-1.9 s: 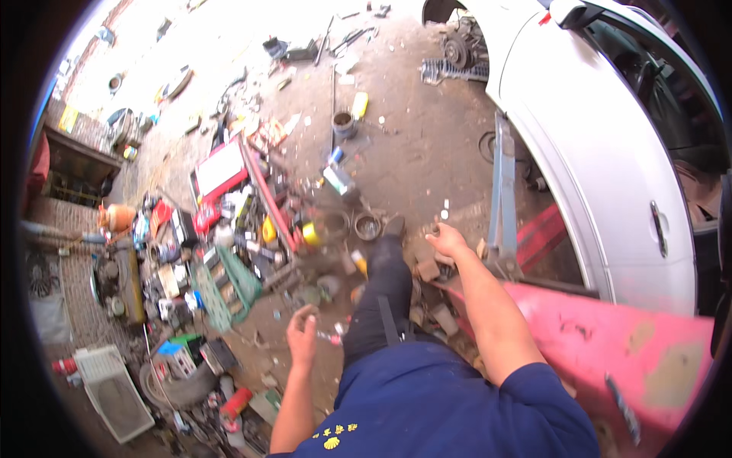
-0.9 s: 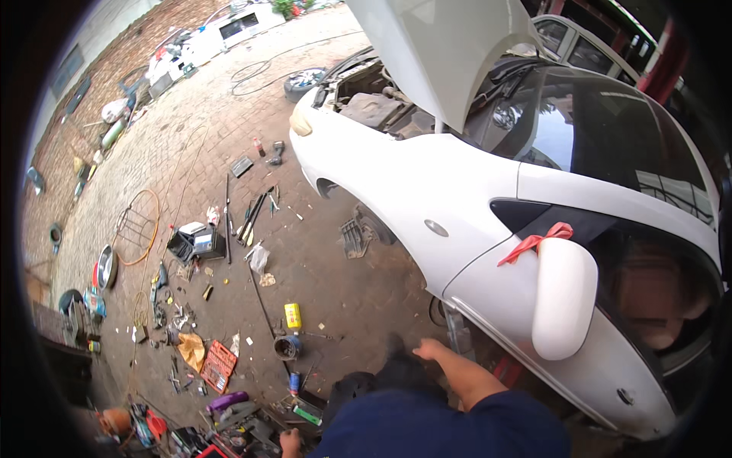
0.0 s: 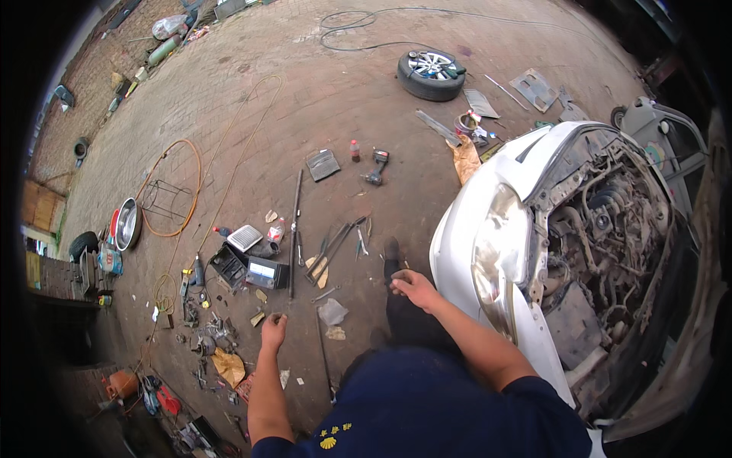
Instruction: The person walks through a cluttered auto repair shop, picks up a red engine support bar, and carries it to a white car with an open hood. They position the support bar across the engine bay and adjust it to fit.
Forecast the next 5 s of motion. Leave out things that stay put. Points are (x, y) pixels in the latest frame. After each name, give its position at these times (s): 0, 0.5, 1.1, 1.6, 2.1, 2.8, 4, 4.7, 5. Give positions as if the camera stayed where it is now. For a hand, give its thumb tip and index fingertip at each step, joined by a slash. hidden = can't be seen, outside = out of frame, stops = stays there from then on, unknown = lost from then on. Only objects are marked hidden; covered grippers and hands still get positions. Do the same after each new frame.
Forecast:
left hand: (284, 317)/(280, 317) (286, 259)/(285, 268) (309, 118)/(304, 125) (359, 73)/(358, 79) (388, 60)/(381, 65) (441, 64)/(435, 65) (502, 46)/(498, 48) (527, 54)/(524, 56) (540, 53)/(537, 55)
right hand: (396, 282)/(393, 280) (429, 156)/(434, 162) (435, 181)/(440, 189) (444, 98)/(448, 101) (470, 130)/(469, 138) (505, 117)/(503, 124) (546, 106)/(544, 110) (562, 103)/(561, 106) (565, 98)/(564, 101)

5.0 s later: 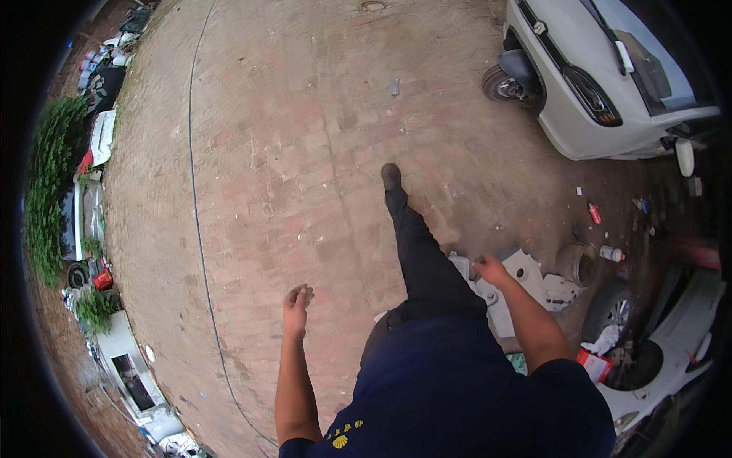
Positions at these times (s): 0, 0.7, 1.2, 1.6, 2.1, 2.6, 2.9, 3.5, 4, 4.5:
folded sandpaper sheet, gray with yellow backing: (393, 88) (387, 77) (314, 19) outside outside outside outside outside outside outside
left hand: (303, 291)/(305, 287) (239, 347)/(236, 362) (266, 110)/(269, 129) outside outside outside outside outside outside outside
right hand: (472, 264)/(476, 262) (391, 107)/(405, 104) (327, 71)/(329, 79) outside outside outside outside outside outside outside

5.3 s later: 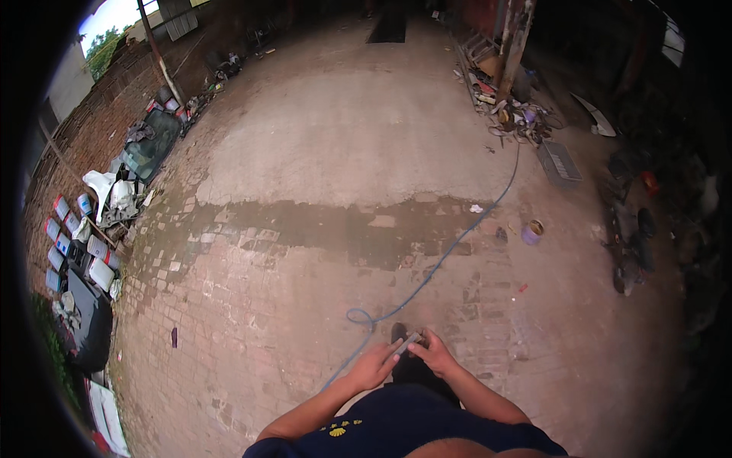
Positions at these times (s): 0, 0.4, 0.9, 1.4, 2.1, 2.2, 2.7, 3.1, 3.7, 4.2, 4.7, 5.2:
folded sandpaper sheet, gray with yellow backing: (407, 343) (364, 218) (390, 127) (372, 84) (390, 48) (389, 49) (384, 44) (413, 51) (422, 40) (432, 34) (433, 34) (441, 20)
left hand: (400, 359)/(401, 342) (363, 222)/(368, 217) (386, 122)/(386, 128) (370, 84)/(369, 84) (366, 56)/(366, 57) (364, 58)/(363, 60) (337, 84)/(335, 87) (362, 47)/(361, 49) (372, 37)/(369, 40) (392, 25)/(391, 28) (394, 24)/(391, 26) (401, 19)/(399, 20)
right hand: (408, 343)/(409, 333) (369, 213)/(374, 206) (396, 127)/(396, 129) (373, 80)/(371, 82) (393, 45)/(394, 47) (392, 46)/(392, 49) (388, 41)/(388, 44) (415, 50)/(414, 52) (422, 40)/(422, 41) (432, 33)/(433, 35) (434, 33)/(435, 34) (439, 20)/(440, 21)

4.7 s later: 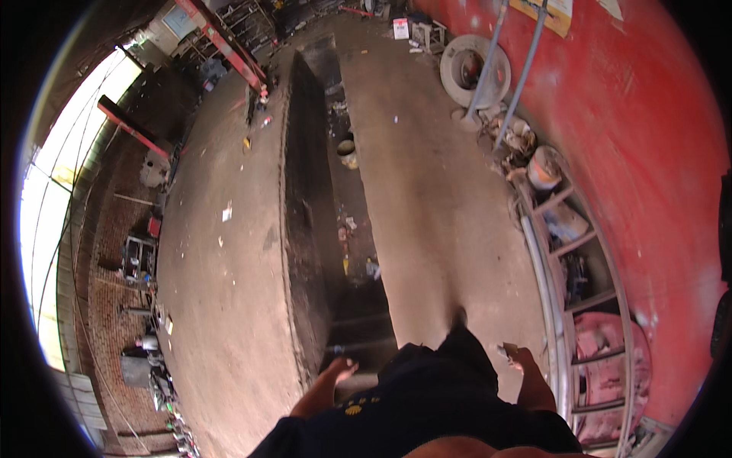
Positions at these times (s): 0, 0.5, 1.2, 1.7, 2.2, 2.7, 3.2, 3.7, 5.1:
folded sandpaper sheet, gray with yellow backing: (507, 352) (522, 195) (453, 95) (452, 74) (430, 43) (410, 14) (396, 18) outside (347, 7)
left hand: (360, 360)/(355, 360) (367, 261)/(365, 266) (336, 121)/(335, 127) (360, 70)/(359, 75) (352, 48)/(351, 51) (351, 45)/(349, 51) (336, 22)/(335, 25) (335, 18)/(335, 21) (300, 14)/(301, 16)
right hand: (510, 352)/(513, 356) (519, 211)/(524, 214) (456, 94)/(460, 97) (451, 69)/(457, 73) (431, 41)/(436, 42) (410, 12)/(413, 13) (398, 16)/(401, 18) outside (348, 5)/(351, 5)

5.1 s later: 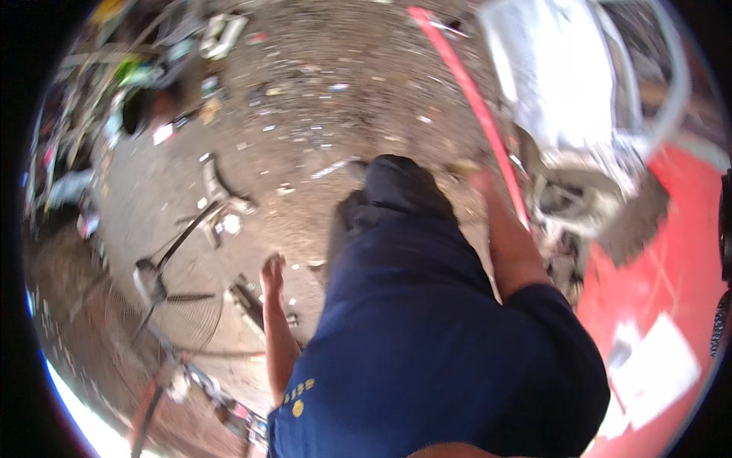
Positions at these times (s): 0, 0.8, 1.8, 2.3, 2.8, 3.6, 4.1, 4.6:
folded sandpaper sheet, gray with yellow backing: (460, 172) (201, 39) (136, 124) (98, 143) (102, 143) (109, 142) (99, 144) (69, 151)
left hand: (278, 260)/(279, 255) (244, 242)/(253, 243) unknown
right hand: (466, 171)/(473, 169) (206, 29)/(209, 28) (132, 115)/(138, 112) (96, 136)/(99, 132) (98, 148)/(100, 142) (107, 142)/(112, 140) (98, 142)/(100, 138) (70, 148)/(70, 147)

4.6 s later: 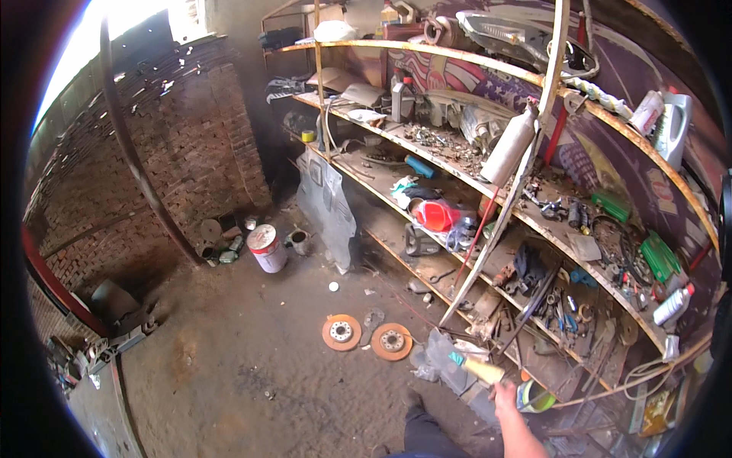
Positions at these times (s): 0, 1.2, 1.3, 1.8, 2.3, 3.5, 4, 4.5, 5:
left hand: outside outside outside outside outside (128, 441)/(135, 448) unknown
right hand: (495, 381)/(495, 382) (365, 361)/(368, 359) (358, 360)/(360, 357) (274, 347)/(279, 342) (144, 353)/(149, 354) (90, 366)/(91, 366) (93, 358)/(98, 358) (69, 367)/(71, 367) unknown

